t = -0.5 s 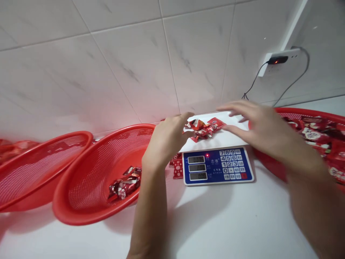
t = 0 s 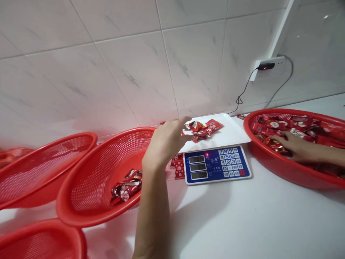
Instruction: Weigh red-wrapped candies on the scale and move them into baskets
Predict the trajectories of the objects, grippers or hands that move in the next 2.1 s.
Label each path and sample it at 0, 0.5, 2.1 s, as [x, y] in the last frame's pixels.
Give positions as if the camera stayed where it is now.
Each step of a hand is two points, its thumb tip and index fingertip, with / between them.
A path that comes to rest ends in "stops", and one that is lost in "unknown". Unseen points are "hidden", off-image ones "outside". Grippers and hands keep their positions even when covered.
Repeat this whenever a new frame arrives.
right hand: [277, 156]/[264, 143] [289, 142]/[281, 141] unknown

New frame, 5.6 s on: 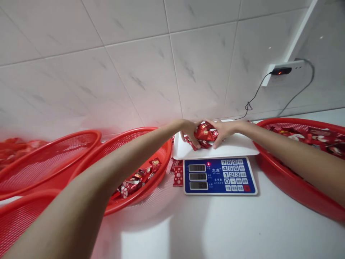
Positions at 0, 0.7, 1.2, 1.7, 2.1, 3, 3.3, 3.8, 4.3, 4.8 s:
handful of red-wrapped candies: [205, 134] [163, 116] [133, 153] [124, 159] stops
handful of red-wrapped candies: hidden hidden hidden hidden hidden hidden hidden hidden [318, 127] [198, 127]
left hand: [199, 153]/[205, 123] [166, 133]/[171, 116] unknown
right hand: [214, 150]/[203, 120] [171, 131]/[172, 113] [139, 166]/[140, 144] [218, 106]/[212, 89] [270, 157]/[259, 144] unknown

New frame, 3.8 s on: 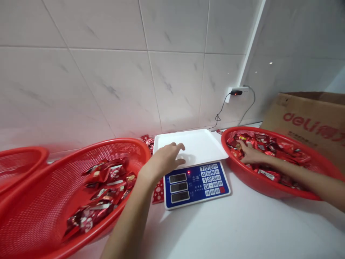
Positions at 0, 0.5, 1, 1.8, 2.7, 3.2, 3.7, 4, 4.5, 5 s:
handful of red-wrapped candies: hidden [263, 133] [181, 136] [182, 150] stops
square red candy packet: hidden hidden hidden hidden [213, 132] [198, 152] stops
small bunch of red-wrapped candies: hidden hidden hidden hidden hidden hidden [251, 130] [199, 130] [243, 135] hidden
left hand: [183, 158]/[184, 150] [165, 153]/[165, 141] [162, 153]/[162, 140] [166, 154]/[168, 143] [164, 154]/[165, 143] [166, 155]/[167, 145] [166, 155]/[167, 144] [165, 153]/[166, 142] [165, 154]/[166, 143] [168, 156]/[168, 145]
right hand: [238, 162]/[236, 141] [256, 139]/[257, 136] [177, 133]/[179, 126] [244, 147]/[246, 145] [217, 128]/[216, 127] [247, 167]/[233, 158] [243, 137]/[246, 134] [202, 134]/[195, 131] [236, 134]/[231, 129] [236, 140]/[234, 137]

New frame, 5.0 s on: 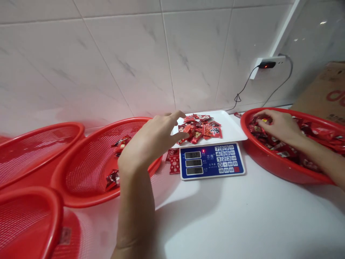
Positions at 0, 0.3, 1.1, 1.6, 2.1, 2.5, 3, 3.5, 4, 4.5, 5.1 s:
handful of red-wrapped candies: [197, 129] [197, 129] [197, 129] [197, 129] [197, 129] [197, 129] [197, 129] [197, 129] [192, 126] [190, 127] [193, 129]
square red candy packet: [215, 131] [215, 131] [215, 131] [215, 131] [215, 131] [215, 132] [279, 139] hidden hidden hidden hidden
left hand: [184, 132]/[184, 121] [182, 132]/[183, 122] [180, 133]/[179, 121] [177, 133]/[178, 121] [183, 138]/[184, 131] [181, 137]/[181, 126] [176, 135]/[177, 124] [176, 136]/[177, 123] [183, 139]/[184, 132] [174, 134]/[181, 126] [170, 132]/[174, 121]
right hand: [257, 121]/[254, 119] [256, 143]/[253, 147] [253, 104]/[253, 107] unknown

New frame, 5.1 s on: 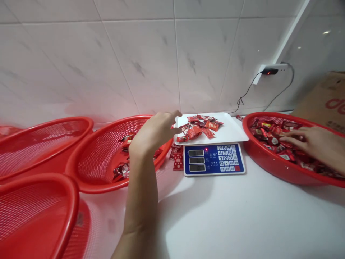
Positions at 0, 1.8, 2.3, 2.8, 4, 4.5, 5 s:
handful of red-wrapped candies: [198, 128] [202, 126] [202, 126] [205, 124] [41, 255] [41, 255] hidden
left hand: [177, 130]/[181, 120] [214, 140]/[202, 117] [210, 136]/[205, 117] [209, 129]/[207, 118] unknown
right hand: [278, 135]/[281, 139] [202, 107]/[191, 119] [202, 108]/[200, 114] [206, 108]/[205, 115] unknown

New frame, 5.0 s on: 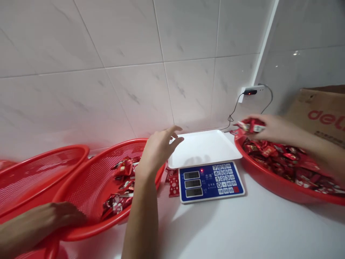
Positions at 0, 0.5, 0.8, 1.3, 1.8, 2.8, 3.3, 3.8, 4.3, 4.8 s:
dark red candy packet: hidden hidden [219, 125] [212, 132] [222, 125] [218, 126] hidden hidden hidden hidden
small bunch of red-wrapped candies: hidden hidden hidden hidden hidden hidden hidden [273, 149] [198, 137] [218, 126]
left hand: [180, 139]/[183, 133] [186, 148]/[187, 140] [182, 144]/[183, 136] [182, 147]/[183, 140] [181, 146]/[182, 138] [178, 147]/[179, 138] [178, 149]/[178, 140] [171, 149]/[171, 140] [175, 151]/[177, 140] [184, 150]/[182, 143]

